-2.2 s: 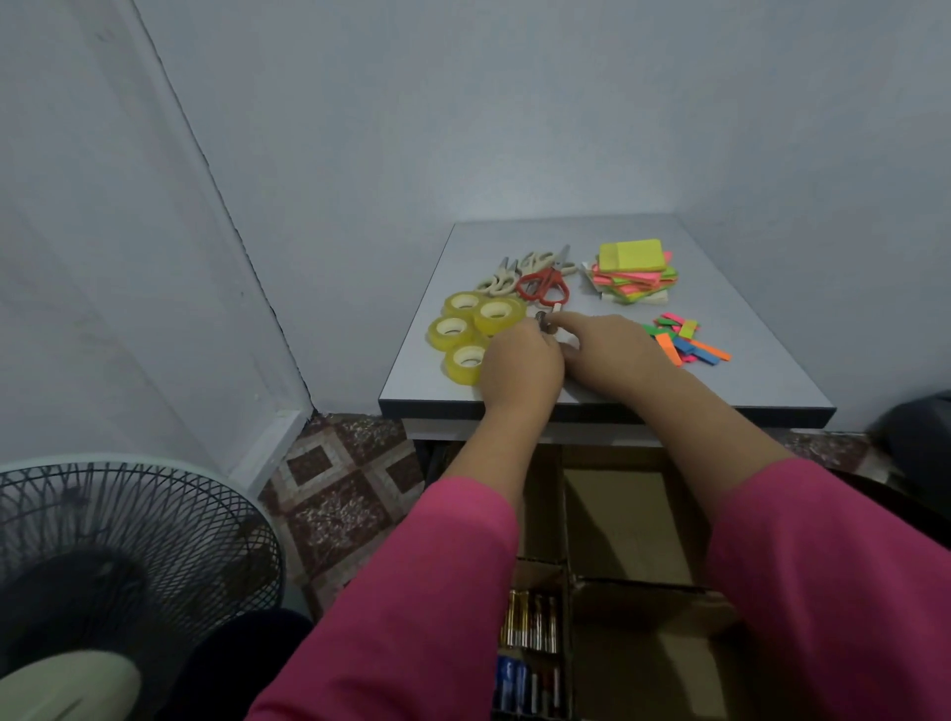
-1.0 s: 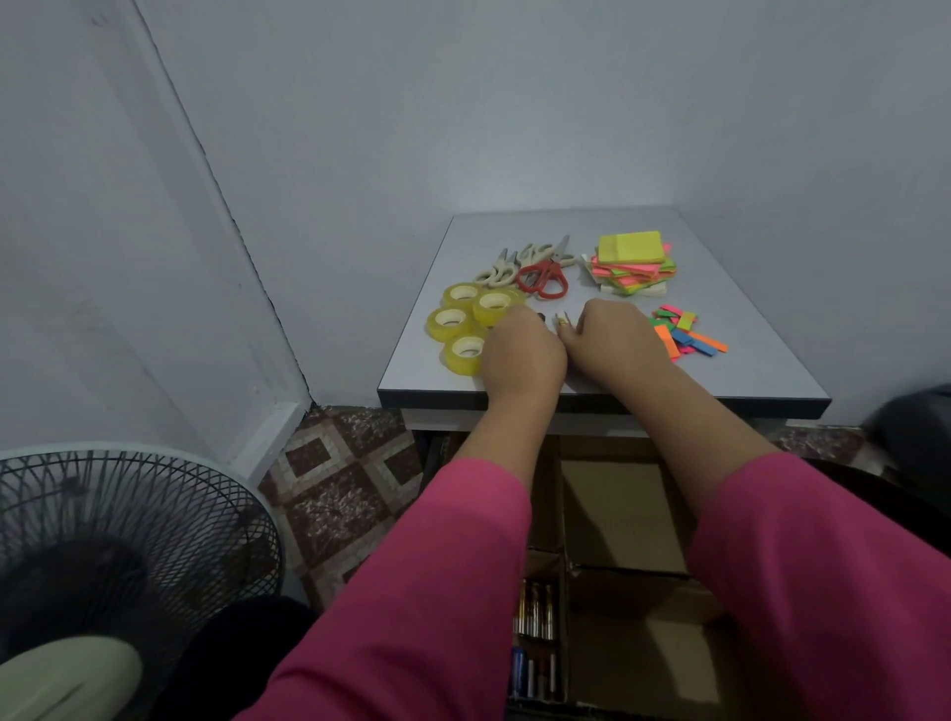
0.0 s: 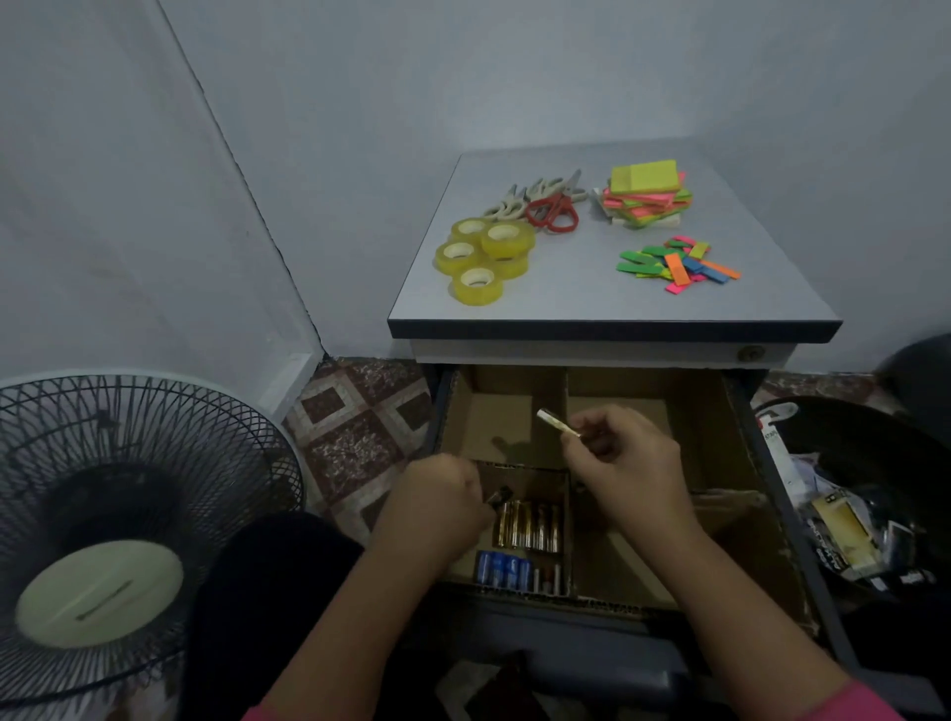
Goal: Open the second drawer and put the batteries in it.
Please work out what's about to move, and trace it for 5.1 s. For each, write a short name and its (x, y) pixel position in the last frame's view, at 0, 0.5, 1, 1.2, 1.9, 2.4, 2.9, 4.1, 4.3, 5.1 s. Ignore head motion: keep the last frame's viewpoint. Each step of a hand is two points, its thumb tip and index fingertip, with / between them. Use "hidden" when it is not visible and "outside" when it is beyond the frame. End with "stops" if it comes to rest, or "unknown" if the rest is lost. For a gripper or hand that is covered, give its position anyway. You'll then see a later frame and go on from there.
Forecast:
gold battery: (559, 425) (536, 463) (519, 487) hidden hidden hidden hidden hidden hidden hidden
left hand: (482, 504)/(476, 513) (474, 502)/(480, 505) (478, 455)/(470, 466) (450, 433)/(451, 449) (454, 435)/(453, 449) (480, 504)/(480, 514) (522, 545)/(501, 535) (487, 528)/(497, 534) (488, 538)/(502, 538) (480, 546)/(483, 536)
right hand: (562, 441)/(565, 429) (541, 478)/(534, 465) (529, 511)/(518, 492) (511, 515)/(497, 506) (504, 518)/(491, 524) (563, 453)/(557, 436) stops

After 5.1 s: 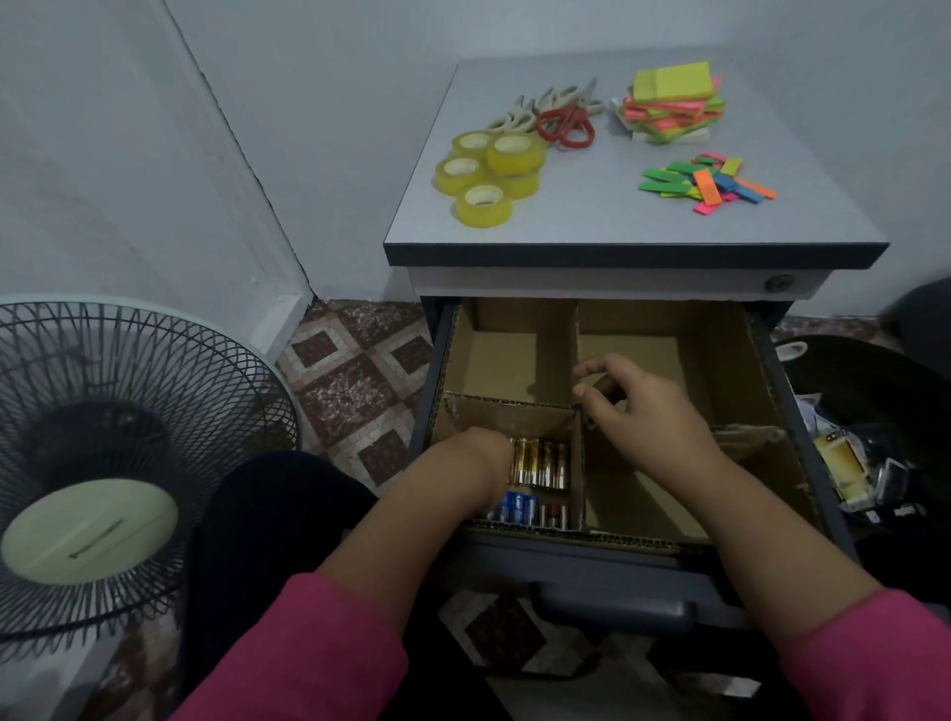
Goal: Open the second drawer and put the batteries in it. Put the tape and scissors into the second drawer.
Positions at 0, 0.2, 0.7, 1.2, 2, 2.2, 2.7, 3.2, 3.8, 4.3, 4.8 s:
yellow tape roll: (514, 152) (514, 152) (514, 152) (514, 152) (514, 152) (514, 152) (514, 152) (521, 145) (495, 277) (502, 347) hidden
yellow tape roll: (483, 204) (483, 204) (483, 204) (483, 204) (483, 204) (483, 204) (483, 204) (503, 218) (555, 324) (534, 347) hidden
left hand: (485, 483)/(487, 474) (483, 483)/(487, 477) (477, 481)/(478, 475) (477, 487)/(469, 488) (483, 505)/(477, 505) (490, 459)/(485, 461) (453, 162)/(469, 146) (505, 138)/(515, 137) (479, 297)/(486, 293) (479, 338)/(486, 349) (481, 358)/(480, 364)
right hand: (577, 385)/(571, 369) (578, 386)/(570, 369) (574, 385)/(569, 370) (562, 402)/(550, 381) (564, 423)/(549, 420) (566, 397)/(551, 380) (501, 219)/(493, 182) (494, 222)/(500, 208) (559, 350)/(559, 332) (544, 343)/(543, 341) (562, 343)/(549, 342)

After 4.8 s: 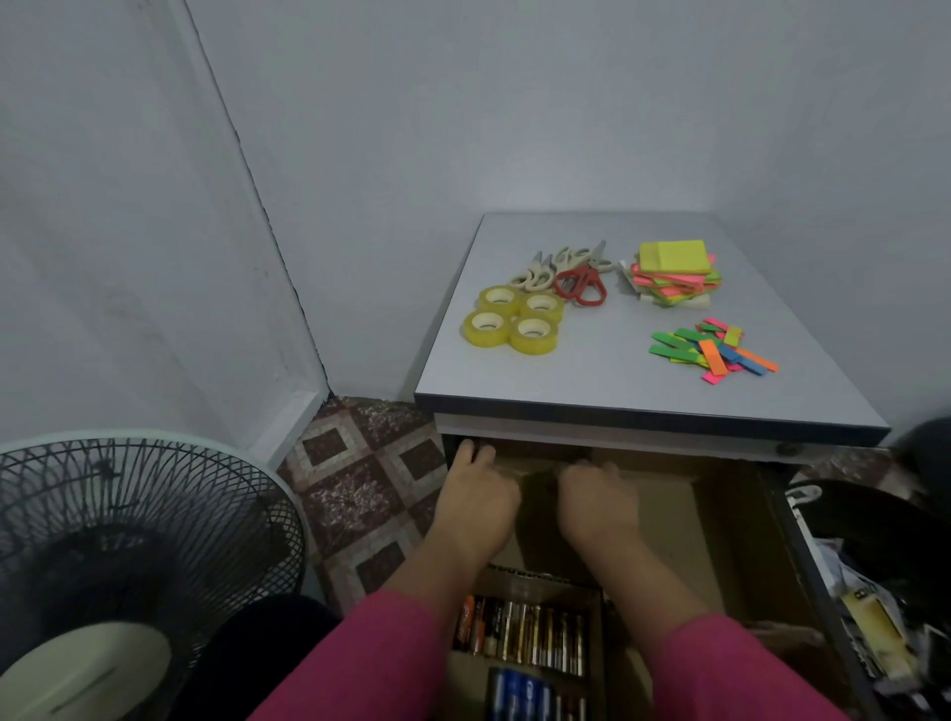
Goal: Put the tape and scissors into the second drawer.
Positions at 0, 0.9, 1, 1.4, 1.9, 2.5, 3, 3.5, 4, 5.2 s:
yellow tape roll: (487, 327) (487, 327) (487, 327) (487, 327) (493, 383) (513, 519) (511, 532) (508, 533) (511, 528) (504, 523)
yellow tape roll: (533, 334) (533, 334) (533, 334) (533, 334) (549, 390) (548, 521) (548, 534) (550, 535) (549, 531) (555, 528)
left hand: (495, 497)/(494, 502) (515, 471)/(515, 488) (508, 438)/(509, 453) (500, 343)/(486, 311) (500, 396)/(495, 382) (500, 508)/(496, 515) (492, 507)/(489, 506) (496, 510)/(491, 512) (497, 515)/(492, 518) (505, 329)/(504, 301)
right hand: (576, 488)/(563, 482) (552, 489)/(555, 478) (542, 457)/(542, 451) (539, 356)/(532, 315) (538, 405)/(552, 391) (546, 526)/(550, 504) (574, 518)/(569, 515) (573, 520)/(568, 519) (575, 523)/(573, 520) (558, 357)/(564, 316)

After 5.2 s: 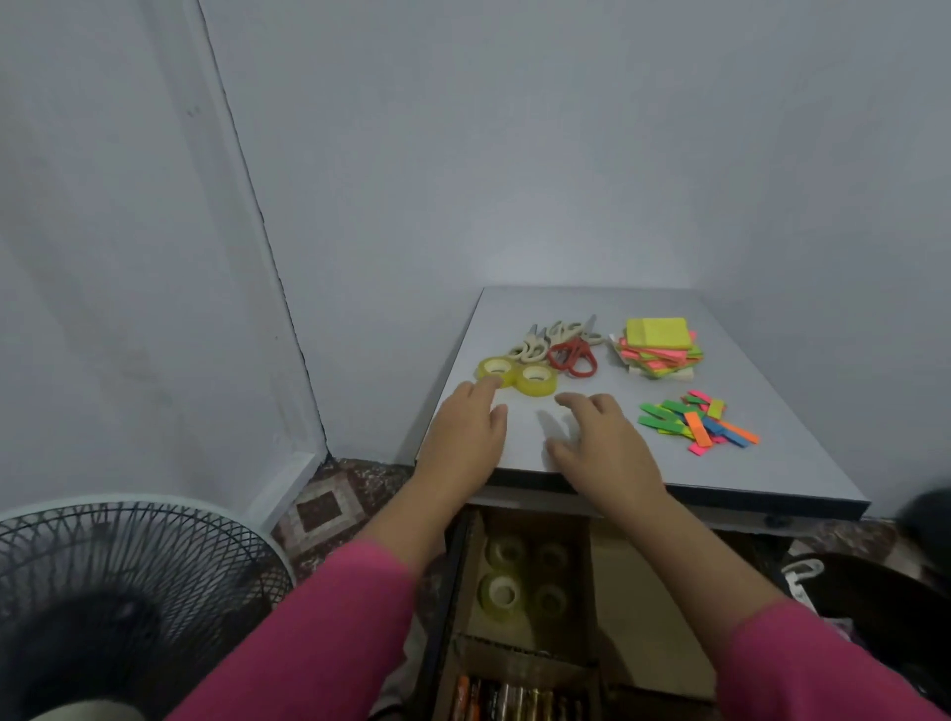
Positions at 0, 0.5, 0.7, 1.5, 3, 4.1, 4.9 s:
yellow tape roll: (496, 372) (500, 385) (496, 404) (506, 595) (503, 629) hidden hidden
yellow tape roll: (536, 379) (538, 393) (540, 412) (557, 612) (554, 640) hidden hidden
left hand: (502, 398)/(501, 372) (503, 388)/(492, 383) (506, 408)/(492, 406) (508, 610)/(524, 564) (496, 599)/(519, 574) (533, 334)/(536, 330) (531, 350)/(542, 351)
right hand: (551, 426)/(557, 387) (538, 404)/(545, 386) (533, 419)/(551, 408) (555, 619)/(546, 571) (557, 611)/(536, 585) (552, 347)/(563, 326) (548, 346)/(540, 346)

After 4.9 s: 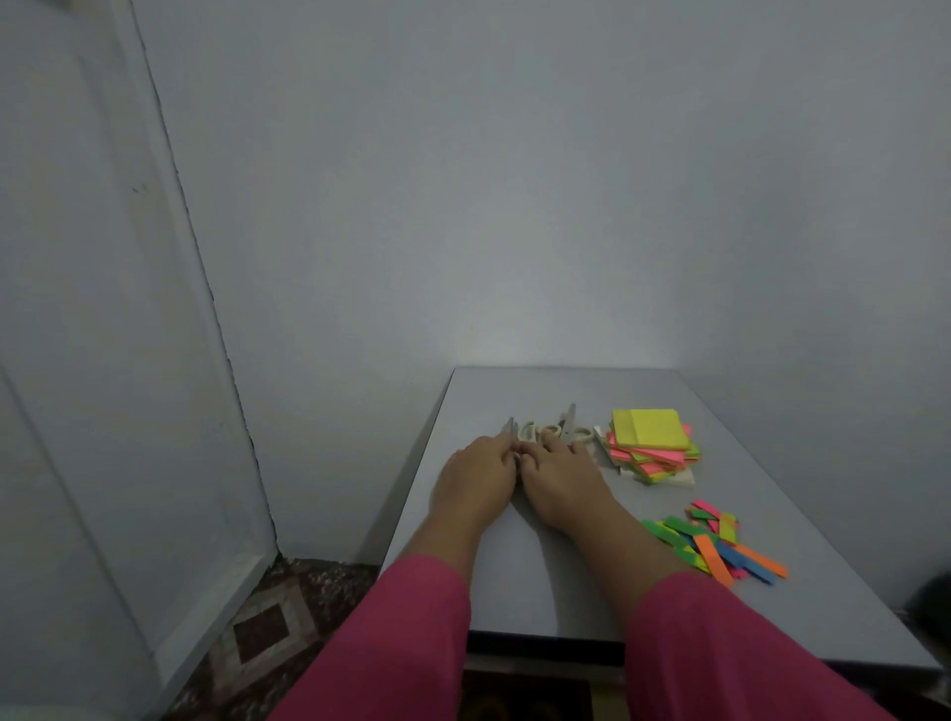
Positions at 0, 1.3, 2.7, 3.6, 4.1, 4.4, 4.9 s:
red-handled scissors: hidden (569, 552) outside outside outside outside outside
cream-handled scissors: (511, 442) (514, 547) outside outside outside stops
cream-handled scissors: hidden (505, 514) (508, 555) stops
cream-handled scissors: (539, 434) (541, 528) (544, 540) stops
cream-handled scissors: (578, 434) (598, 500) (585, 510) stops
left hand: (508, 451)/(521, 450) (502, 537)/(483, 507) outside outside outside outside/(557, 705) outside
right hand: (528, 450)/(518, 443) (539, 551)/(546, 487) outside/(700, 683) outside outside outside outside

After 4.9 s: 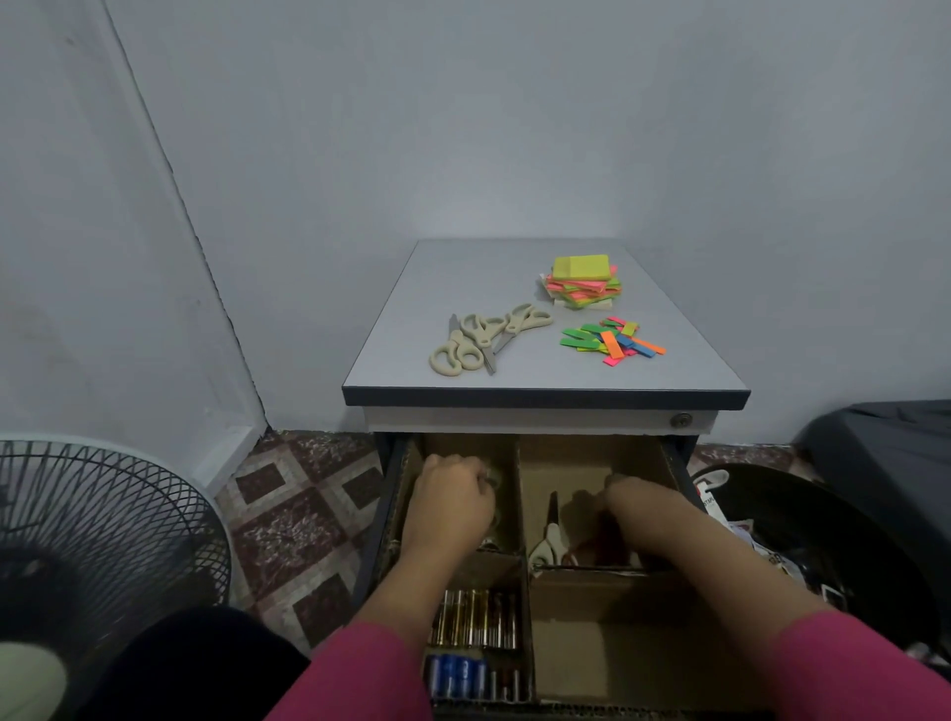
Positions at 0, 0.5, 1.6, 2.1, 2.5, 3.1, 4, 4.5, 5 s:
red-handled scissors: (606, 538) (585, 540) (591, 492) (557, 512) stops
cream-handled scissors: (456, 351) (456, 351) (456, 351) (456, 351) (456, 351) (456, 351) (461, 347) (467, 358) (525, 494)
cream-handled scissors: (484, 336) (484, 336) (484, 336) (484, 336) (484, 336) (484, 336) (482, 333) (500, 327) (583, 478)
left hand: (482, 470)/(487, 461) (481, 471)/(488, 466) (479, 471)/(485, 467) (479, 477)/(488, 476) (477, 477)/(486, 475) (480, 469)/(487, 466) (420, 349)/(427, 349) (439, 358)/(438, 375) (502, 485)/(505, 496)
right hand: (618, 528)/(595, 517) (600, 515)/(577, 506) (599, 528)/(604, 510) (568, 536)/(582, 542) (567, 542)/(576, 545) (570, 482)/(565, 483) (487, 357)/(507, 358) (529, 366)/(528, 378) (627, 523)/(625, 532)

